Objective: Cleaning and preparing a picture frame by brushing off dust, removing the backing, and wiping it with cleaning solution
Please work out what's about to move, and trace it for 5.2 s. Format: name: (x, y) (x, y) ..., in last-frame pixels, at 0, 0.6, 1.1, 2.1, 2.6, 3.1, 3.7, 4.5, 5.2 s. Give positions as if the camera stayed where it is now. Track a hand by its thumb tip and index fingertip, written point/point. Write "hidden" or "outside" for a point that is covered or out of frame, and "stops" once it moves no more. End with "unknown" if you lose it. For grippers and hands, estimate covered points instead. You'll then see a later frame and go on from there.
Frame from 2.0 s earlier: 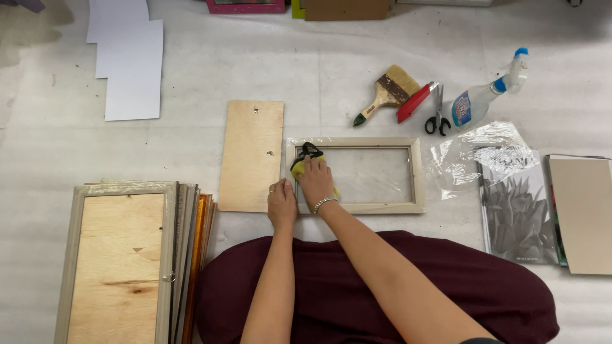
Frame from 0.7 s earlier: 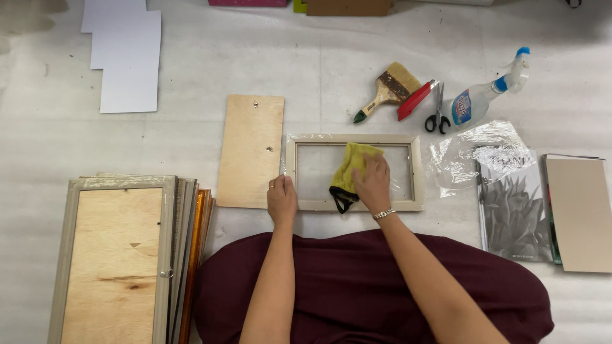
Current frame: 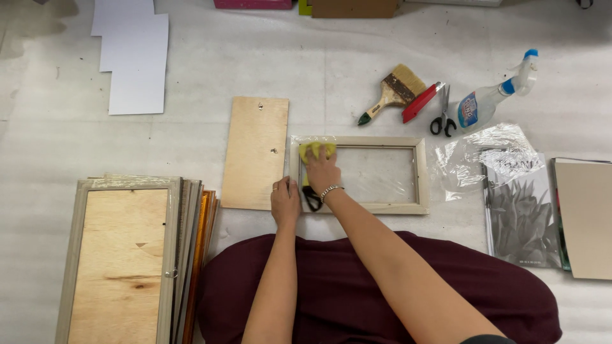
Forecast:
yellow cleaning cloth with black trim: (314, 164) (400, 168) (324, 170) (328, 181) (394, 185) (321, 184) (409, 192) (359, 187) (345, 183)
right hand: (308, 166)/(309, 150) (399, 166)/(405, 152) (321, 172)/(327, 155) (329, 179)/(325, 165) (399, 182)/(389, 177) (316, 186)/(312, 179) (410, 188)/(404, 191) (361, 193)/(360, 193) (345, 188)/(342, 190)

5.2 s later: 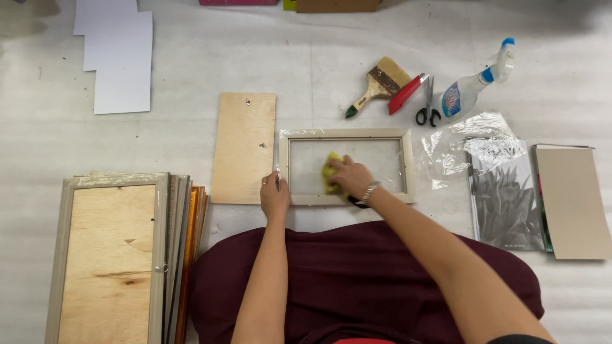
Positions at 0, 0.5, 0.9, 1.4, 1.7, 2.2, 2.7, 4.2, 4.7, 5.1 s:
yellow cleaning cloth with black trim: (335, 176) (348, 178) (389, 175) (309, 168) (379, 166) (307, 178) (308, 161) (317, 178) (365, 173) (303, 181)
right hand: (334, 181)/(331, 182) (346, 185)/(344, 185) (388, 178)/(383, 178) (305, 176)/(299, 168) (377, 166)/(378, 150) (304, 179)/(300, 162) (306, 158)/(302, 142) (317, 175)/(312, 164) (366, 170)/(374, 154) (302, 178)/(295, 169)

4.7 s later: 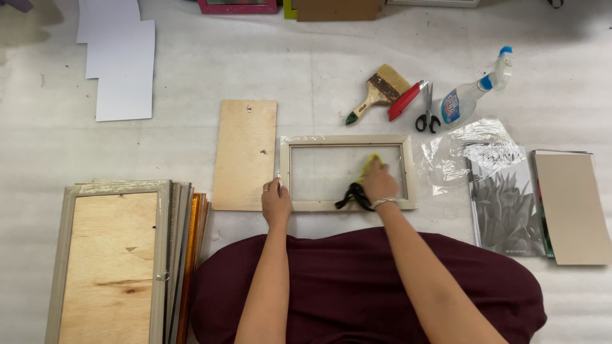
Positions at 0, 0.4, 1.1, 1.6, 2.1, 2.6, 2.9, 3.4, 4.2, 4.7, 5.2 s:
yellow cleaning cloth with black trim: (366, 179) (304, 186) (348, 180) (322, 187) (396, 190) (388, 184) (332, 186) (341, 185) (349, 186) (334, 182) (375, 181)
right hand: (367, 175)/(375, 159) (303, 184)/(297, 174) (351, 174)/(339, 168) (317, 189)/(311, 191) (392, 190)/(391, 193) (380, 184)/(379, 186) (323, 187)/(321, 188) (332, 188)/(328, 188) (341, 186)/(337, 187) (332, 179)/(320, 173) (375, 176)/(380, 162)

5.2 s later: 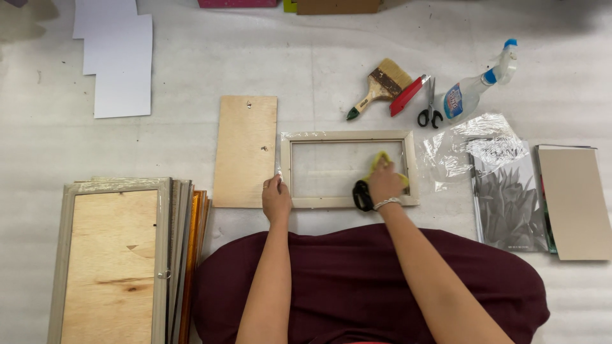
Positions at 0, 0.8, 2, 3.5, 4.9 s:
yellow cleaning cloth with black trim: (377, 178) (351, 169) (333, 166) (325, 157) (365, 171)
right hand: (377, 173)/(382, 159) (354, 165)/(352, 151) (339, 155)/(352, 144) (320, 152)/(311, 143) (363, 164)/(354, 163)

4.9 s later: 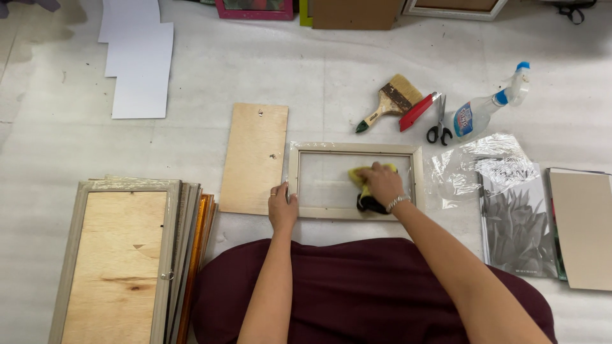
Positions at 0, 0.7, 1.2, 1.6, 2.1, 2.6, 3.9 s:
yellow cleaning cloth with black trim: (370, 184) (378, 215) (377, 178) (383, 207) (385, 187) (388, 187) (391, 187)
right hand: (368, 177)/(360, 175) (378, 202)/(370, 204) (379, 170)/(372, 164) (387, 198)/(380, 193) (385, 180)/(383, 169) (393, 178)/(395, 164) (400, 176)/(409, 169)

